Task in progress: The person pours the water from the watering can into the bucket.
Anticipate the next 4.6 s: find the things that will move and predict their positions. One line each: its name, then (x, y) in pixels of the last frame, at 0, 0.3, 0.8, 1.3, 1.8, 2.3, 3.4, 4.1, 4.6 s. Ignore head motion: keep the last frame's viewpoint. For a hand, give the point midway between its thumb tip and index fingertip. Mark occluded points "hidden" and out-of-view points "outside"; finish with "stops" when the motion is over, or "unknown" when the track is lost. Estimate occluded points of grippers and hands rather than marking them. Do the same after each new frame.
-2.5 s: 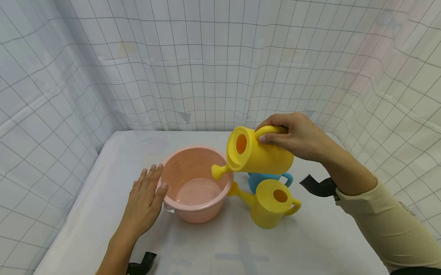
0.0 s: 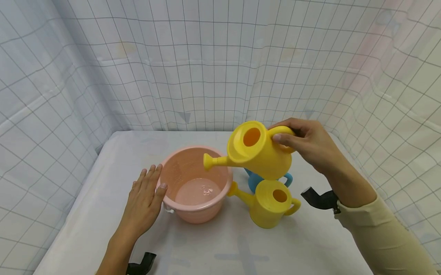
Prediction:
yellow watering can: (260, 152) (260, 151) (259, 154) (260, 158) (259, 166) (256, 179) (243, 214) (238, 223) (233, 230)
right hand: (264, 135) (266, 135) (269, 139) (272, 144) (275, 154) (272, 168) (260, 201) (256, 211) (249, 218)

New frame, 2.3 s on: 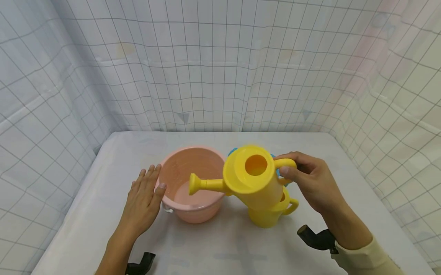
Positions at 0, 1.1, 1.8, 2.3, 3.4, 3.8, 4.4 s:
yellow watering can: (254, 178) (241, 213) (237, 222) (232, 229) (225, 241) stops
right hand: (271, 167) (258, 200) (254, 211) (248, 217) (240, 229) (238, 231) (237, 232)

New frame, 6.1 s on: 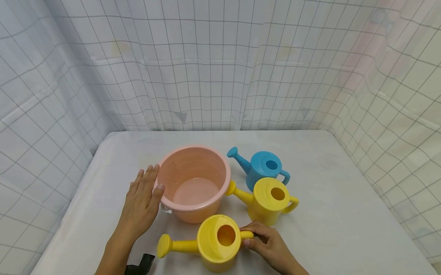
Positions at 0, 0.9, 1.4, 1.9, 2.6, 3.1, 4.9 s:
yellow watering can: (268, 202) (268, 202) (268, 202) (268, 202) (268, 202) (268, 202) (278, 203)
right hand: (234, 234) (275, 213) (294, 197) (291, 197) (284, 200) (278, 204) (291, 201)

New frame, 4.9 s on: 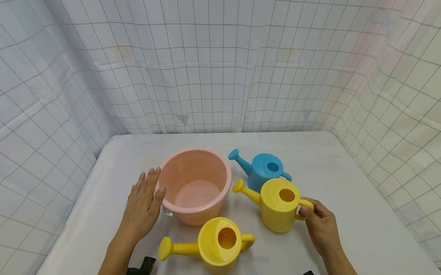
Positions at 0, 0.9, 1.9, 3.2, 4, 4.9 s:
yellow watering can: (279, 205) (290, 183) (275, 164) (258, 151) (251, 147) (248, 142)
right hand: (293, 203) (308, 181) (294, 156) (271, 137) (258, 129) (251, 123)

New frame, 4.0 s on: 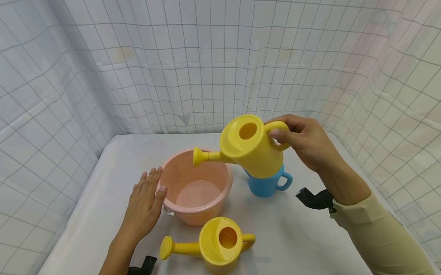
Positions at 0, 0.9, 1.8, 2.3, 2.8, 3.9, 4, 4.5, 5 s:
yellow watering can: (253, 147) (250, 142) (246, 139) stops
right hand: (260, 129) (253, 123) (247, 120) (246, 119) stops

